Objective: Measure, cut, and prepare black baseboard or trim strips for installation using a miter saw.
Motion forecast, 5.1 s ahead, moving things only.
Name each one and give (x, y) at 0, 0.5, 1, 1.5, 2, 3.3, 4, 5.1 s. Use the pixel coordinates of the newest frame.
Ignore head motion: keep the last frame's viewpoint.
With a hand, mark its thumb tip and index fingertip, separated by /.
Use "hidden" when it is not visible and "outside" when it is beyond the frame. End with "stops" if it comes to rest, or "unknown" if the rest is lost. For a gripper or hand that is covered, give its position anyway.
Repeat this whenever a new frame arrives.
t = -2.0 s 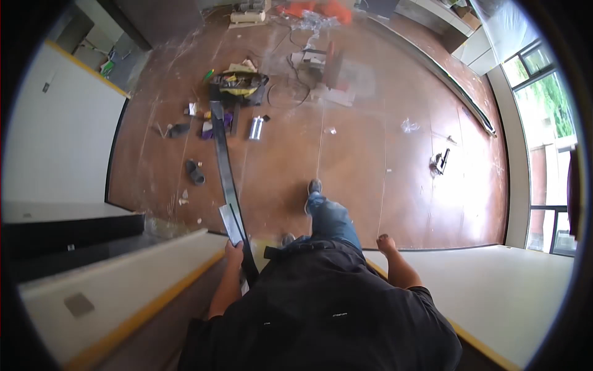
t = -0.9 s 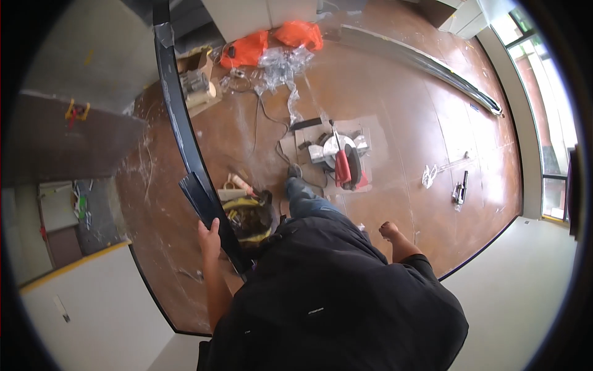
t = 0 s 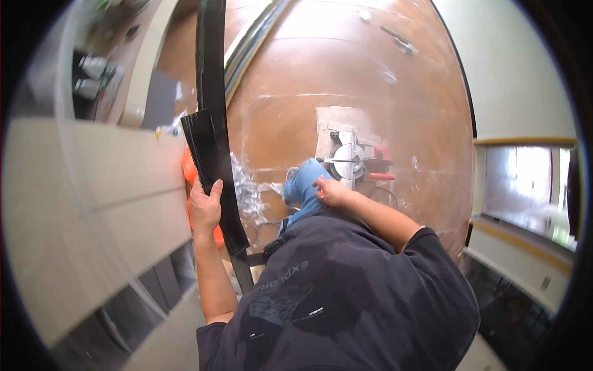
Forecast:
short black trim strip: (214, 178) (296, 65) (331, 121) (302, 141) (302, 140) (309, 140) (320, 143) (320, 141)
long black trim strip: (212, 93) (354, 43) (361, 156) (299, 154) (298, 155) (307, 145) stops
red pencil: (321, 188) (293, 191) (238, 221) (299, 190) (300, 170) (310, 174) (322, 173) (321, 174)
left hand: (218, 176)/(210, 167) (292, 72)/(295, 65) (323, 115)/(328, 116) (301, 143)/(303, 145) (300, 144)/(302, 145) (307, 111)/(311, 109) (314, 110)/(318, 107) (313, 108)/(318, 105)
right hand: (317, 193)/(314, 186) (287, 193)/(290, 190) (238, 210)/(236, 206) (298, 183)/(301, 184) (297, 165)/(299, 166) (309, 169)/(311, 171) (322, 167)/(326, 168) (321, 168)/(325, 169)

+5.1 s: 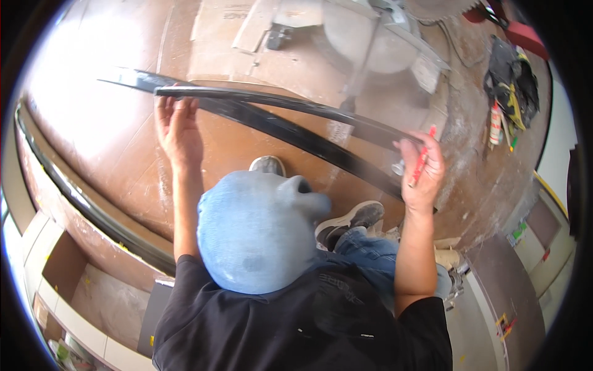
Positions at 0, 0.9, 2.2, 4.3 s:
short black trim strip: (296, 105) (301, 109) outside outside
left hand: (176, 106)/(167, 90) (179, 104)/(172, 89) (325, 4)/(350, 4) (338, 9)/(341, 0)

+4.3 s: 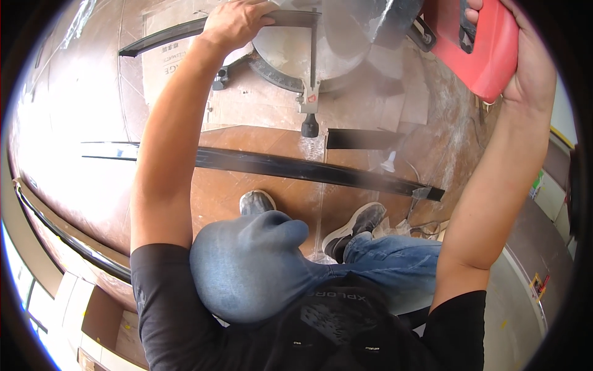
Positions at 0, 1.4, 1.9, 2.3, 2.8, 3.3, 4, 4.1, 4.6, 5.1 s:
short black trim strip: (215, 25) (200, 31) (186, 32) (185, 31) (186, 32) (154, 48) (160, 225) (167, 224) (188, 221) (188, 221)
long black trim strip: (269, 166) (269, 166) (269, 166) (269, 166) (269, 166) (269, 166) (269, 166) (269, 166) (272, 169) (311, 178)
red pencil: hidden hidden (512, 68) (485, 98) (454, 124) hidden hidden hidden hidden (353, 179)
miter saw with red handle: hidden hidden (327, 26) (332, 21) (338, 23) (314, 12) outside outside (313, 47) (313, 47)
left hand: (270, 22)/(271, 11) (272, 21)/(273, 12) (273, 23)/(274, 12) (272, 15)/(276, 10) (275, 19)/(276, 8) (257, 21)/(260, 10) (202, 195)/(205, 191) (206, 194)/(209, 190) (241, 163)/(242, 144) (238, 163)/(237, 147)

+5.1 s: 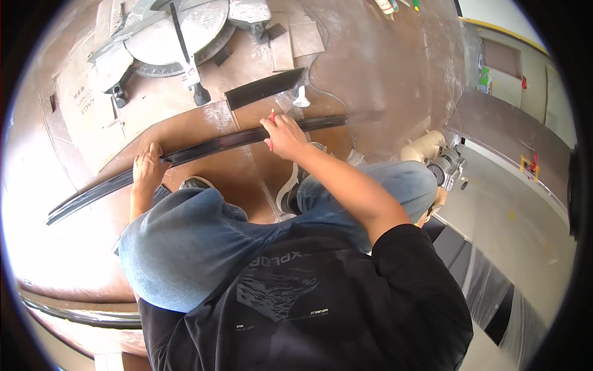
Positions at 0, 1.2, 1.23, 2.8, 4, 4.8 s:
long black trim strip: (222, 143) (178, 132) (180, 130) (146, 27) (159, 18) (160, 19)
red pencil: (271, 130) (298, 90) (300, 89) outside hidden hidden
miter saw with red handle: (176, 32) (176, 32) (176, 32) (176, 32) outside outside
left hand: (165, 166)/(158, 152) (110, 181)/(92, 171) (113, 177)/(96, 166) (128, 41)/(133, 27) (120, 44)/(122, 33) (117, 44)/(114, 45)
right hand: (267, 139)/(265, 123) (290, 92)/(286, 86) (290, 91)/(286, 84) outside unknown

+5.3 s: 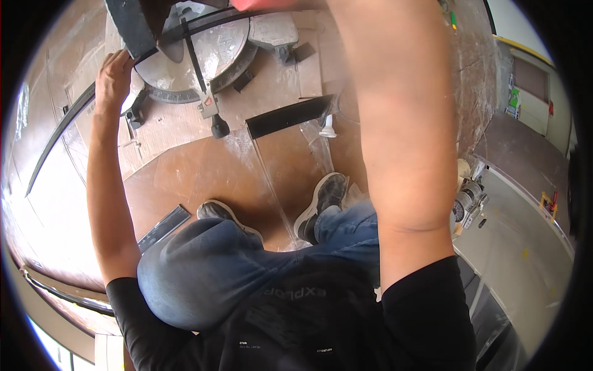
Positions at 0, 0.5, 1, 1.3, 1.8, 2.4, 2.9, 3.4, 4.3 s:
long black trim strip: (176, 34) (163, 41) (157, 41) (158, 45) (159, 46) (164, 42) (87, 111) (97, 129) (175, 96)
red pencil: hidden hidden hidden outside (281, 69) (288, 55) (282, 55) (279, 54) (396, 69)
miter saw with red handle: (184, 23) (181, 19) (177, 14) (176, 18) (160, 29) (170, 20) (111, 42) (94, 46) (94, 46)
left hand: (133, 57)/(130, 56) (138, 55)/(139, 45) (133, 59)/(133, 49) (136, 59)/(136, 49) (137, 59)/(138, 49) (141, 55)/(142, 43) (136, 76)/(141, 64) (153, 102)/(158, 92) (98, 133)/(97, 130)

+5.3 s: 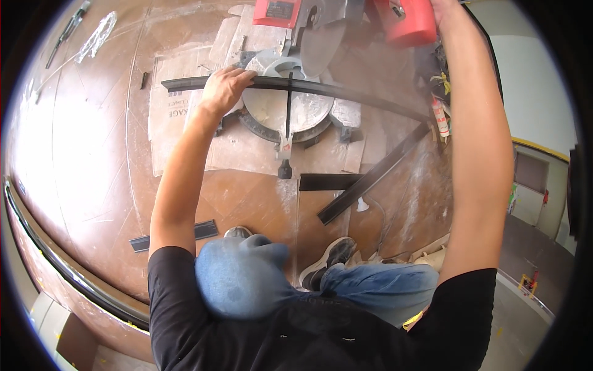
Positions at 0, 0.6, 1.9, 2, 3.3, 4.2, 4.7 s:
long black trim strip: (301, 86) (289, 83) (285, 82) (283, 82) (281, 82) (145, 116) (134, 119)
red pencil: hidden (443, 37) (440, 50) (439, 50) (382, 156) hidden hidden
miter saw with red handle: (310, 56) (312, 74) (312, 87) (311, 88) (309, 94) (282, 53) (283, 51)
left hand: (251, 82)/(254, 74) (251, 80)/(253, 73) (250, 78)/(251, 70) (248, 79)/(250, 70) (251, 78)/(253, 70) (135, 106)/(141, 114) (133, 98)/(131, 98)
right hand: outside (406, 25)/(399, 24) (406, 36)/(398, 43) (404, 36)/(395, 42) (354, 136)/(378, 109) outside outside

